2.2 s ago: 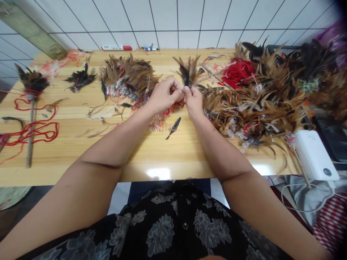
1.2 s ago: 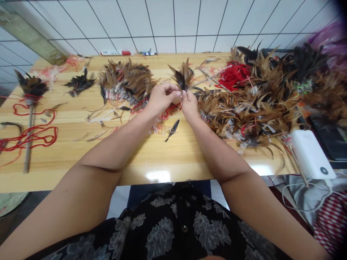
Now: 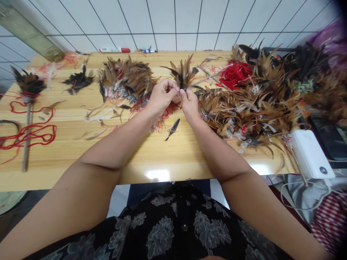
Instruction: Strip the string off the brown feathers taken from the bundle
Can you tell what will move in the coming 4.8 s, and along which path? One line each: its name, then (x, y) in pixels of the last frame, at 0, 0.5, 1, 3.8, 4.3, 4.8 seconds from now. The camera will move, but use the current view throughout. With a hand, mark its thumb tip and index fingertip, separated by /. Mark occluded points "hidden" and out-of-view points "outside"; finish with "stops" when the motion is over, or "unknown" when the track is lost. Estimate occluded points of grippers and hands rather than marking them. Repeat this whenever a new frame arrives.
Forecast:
small bunch of brown feathers: (183, 77) (178, 80) (172, 81) (166, 85) (173, 81) (175, 84)
piece of red string: hidden hidden hidden (167, 99) (165, 91) (174, 100)
left hand: (176, 90)/(173, 90) (185, 93)/(170, 92) (181, 95)/(171, 95) (165, 95)/(158, 96) (161, 89)/(152, 92) (170, 106)/(165, 105)
right hand: (175, 85)/(179, 96) (171, 88)/(177, 100) (167, 88)/(176, 103) (167, 90)/(173, 102) (170, 81)/(176, 98) (174, 88)/(179, 99)

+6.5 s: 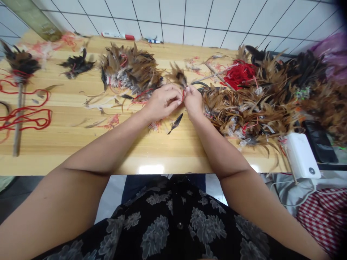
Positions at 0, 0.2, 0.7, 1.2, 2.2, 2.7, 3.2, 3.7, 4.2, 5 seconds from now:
small bunch of brown feathers: (179, 78) (178, 95) (170, 83) (177, 75) (174, 76) (173, 77) (175, 75) (177, 75) (177, 76) (174, 95)
piece of red string: (183, 95) (179, 95) (172, 101) (173, 100) (175, 97) (175, 94) (175, 91) (175, 93) (175, 94) hidden
left hand: (180, 102)/(178, 103) (176, 95)/(177, 97) (169, 93)/(164, 93) (177, 95)/(174, 97) (174, 92)/(177, 93) (171, 92)/(172, 95) (174, 90)/(172, 91) (172, 91)/(172, 90) (173, 90)/(172, 90) (169, 95)/(172, 94)
right hand: (183, 83)/(183, 93) (178, 92)/(180, 98) (173, 86)/(178, 96) (174, 93)/(180, 92) (170, 96)/(174, 95) (169, 93)/(175, 97) (168, 83)/(173, 94) (171, 87)/(174, 96) (171, 85)/(175, 96) (174, 96)/(173, 96)

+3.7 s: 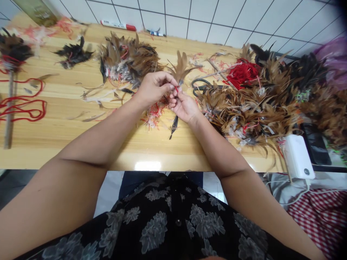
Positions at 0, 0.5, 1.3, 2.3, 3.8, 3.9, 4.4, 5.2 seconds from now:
small bunch of brown feathers: (180, 72) (180, 72) (176, 92) (176, 92) (180, 96) (180, 96) (180, 95) (189, 106)
piece of red string: (177, 90) (178, 90) hidden hidden hidden hidden hidden (189, 95)
left hand: (174, 87)/(174, 86) (175, 86)/(174, 87) (171, 92)/(174, 90) (172, 87)/(173, 90) (181, 91)/(172, 91) (182, 94)/(172, 92) (178, 96)/(173, 93) (182, 106)/(182, 104)
right hand: (173, 83)/(176, 93) (174, 81)/(177, 92) (176, 93)/(175, 93) (175, 88)/(174, 88) (177, 91)/(177, 92) (176, 91)/(176, 92) (186, 92)/(180, 94) (189, 105)/(190, 107)

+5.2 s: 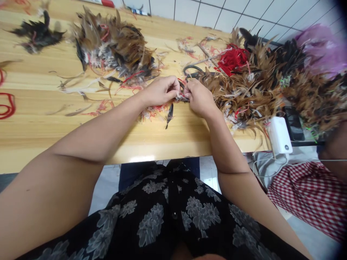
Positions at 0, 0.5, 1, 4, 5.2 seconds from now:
piece of red string: (182, 82) (185, 99) (183, 85) (184, 90) (183, 85)
right hand: (182, 94)/(183, 96) (187, 100)/(183, 100) (184, 96)/(181, 99) (184, 93)/(187, 96) (182, 101)/(184, 102)

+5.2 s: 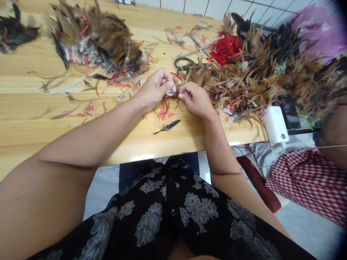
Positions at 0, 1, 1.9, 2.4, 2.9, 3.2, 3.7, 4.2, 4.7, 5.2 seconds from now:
small bunch of brown feathers: (174, 91) (173, 94) (178, 84) (176, 73) (173, 69) (174, 69) (171, 67) stops
piece of red string: (175, 78) (175, 79) (168, 105) (177, 91) (174, 93) (176, 92) (177, 88) stops
left hand: (178, 83)/(169, 83) (177, 87)/(168, 84) (175, 82)/(169, 90) (176, 93)/(170, 88) (178, 89)/(170, 83) (179, 90)/(171, 84) (179, 84)/(169, 84) (181, 79)/(172, 82) (178, 76)/(166, 82) (175, 77)/(166, 79)
right hand: (175, 96)/(178, 97) (180, 98)/(179, 100) (182, 88)/(184, 93) (175, 91)/(175, 92) (168, 85)/(174, 94) (174, 86)/(175, 90) (178, 87)/(176, 89) (177, 89)/(177, 90) (174, 87)/(174, 92) (166, 89)/(172, 88)

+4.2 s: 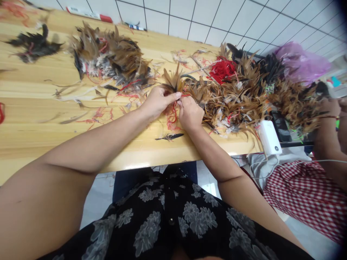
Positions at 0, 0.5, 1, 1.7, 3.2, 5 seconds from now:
small bunch of brown feathers: (174, 82) (172, 81) (173, 82) (178, 84) (195, 101) hidden
piece of red string: (179, 99) (177, 99) (177, 100) (180, 101) (173, 108) hidden
left hand: (184, 94)/(176, 95) (181, 90)/(171, 95) (179, 91)/(170, 92) (181, 92)/(173, 92) (163, 106)/(166, 105) unknown
right hand: (179, 101)/(179, 102) (177, 100)/(176, 104) (169, 101)/(175, 100) (180, 93)/(178, 105) (195, 117)/(199, 119) (150, 94)/(147, 80)

